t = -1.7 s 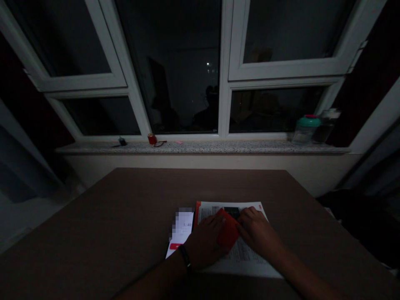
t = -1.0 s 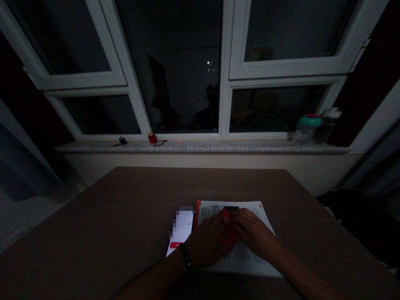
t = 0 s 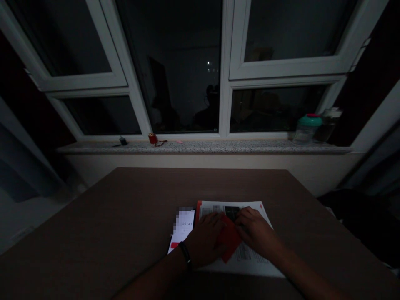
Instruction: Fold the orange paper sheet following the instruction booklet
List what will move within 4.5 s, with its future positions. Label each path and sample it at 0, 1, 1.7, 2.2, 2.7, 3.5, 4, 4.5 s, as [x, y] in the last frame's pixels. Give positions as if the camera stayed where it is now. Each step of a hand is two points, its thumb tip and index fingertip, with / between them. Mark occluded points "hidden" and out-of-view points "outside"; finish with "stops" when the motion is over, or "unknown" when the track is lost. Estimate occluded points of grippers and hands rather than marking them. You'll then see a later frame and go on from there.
left hand: [225, 249]/[228, 226] [228, 245]/[233, 224] [228, 246]/[232, 233] [227, 245]/[231, 235] [227, 244]/[231, 237] [227, 244]/[232, 238] stops
right hand: [238, 227]/[236, 228] [234, 228]/[226, 224] [237, 232]/[226, 226] [235, 233]/[225, 228] [235, 233]/[225, 228] [235, 233]/[224, 226] [234, 226]/[224, 220] [233, 225]/[223, 217]

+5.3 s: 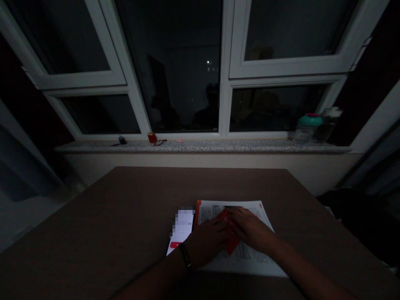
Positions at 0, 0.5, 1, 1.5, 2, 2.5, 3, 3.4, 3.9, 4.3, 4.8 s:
left hand: [228, 244]/[233, 240] [227, 244]/[233, 239] [227, 244]/[233, 239] [227, 246]/[233, 239] [227, 246]/[232, 239] [227, 245]/[233, 239] [227, 245]/[233, 239] [227, 245]/[234, 236] [225, 245]/[233, 230] [226, 245]/[233, 237] [226, 245]/[234, 235]

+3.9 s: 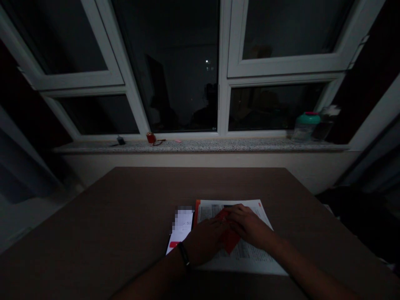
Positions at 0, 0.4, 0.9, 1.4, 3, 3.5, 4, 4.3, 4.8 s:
folded orange paper sheet: [229, 232] [229, 232] [229, 232] [229, 230] [223, 226] [223, 225] [225, 225] stops
small pink strip: hidden hidden hidden hidden hidden [249, 213] [246, 209] [245, 214] [234, 219]
right hand: [231, 224]/[223, 219] [231, 225]/[224, 221] [233, 224]/[222, 221] [237, 223]/[224, 218] [240, 231]/[223, 227] [243, 236]/[234, 242] [251, 214]/[242, 209] [246, 215]/[243, 214] [233, 219]/[235, 220]

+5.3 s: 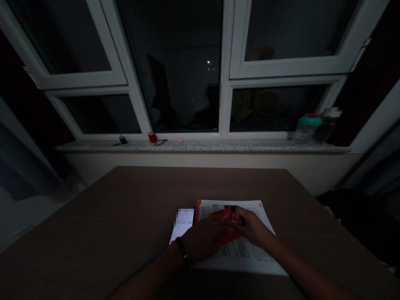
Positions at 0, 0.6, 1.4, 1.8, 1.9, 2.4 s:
small pink strip: [234, 221] [235, 221] [234, 219] [234, 233] [234, 233] [234, 218]
right hand: [232, 225]/[238, 225] [233, 224]/[240, 225] [232, 221]/[238, 222] [236, 237]/[238, 234] [237, 237]/[239, 235] [236, 221]/[239, 221]

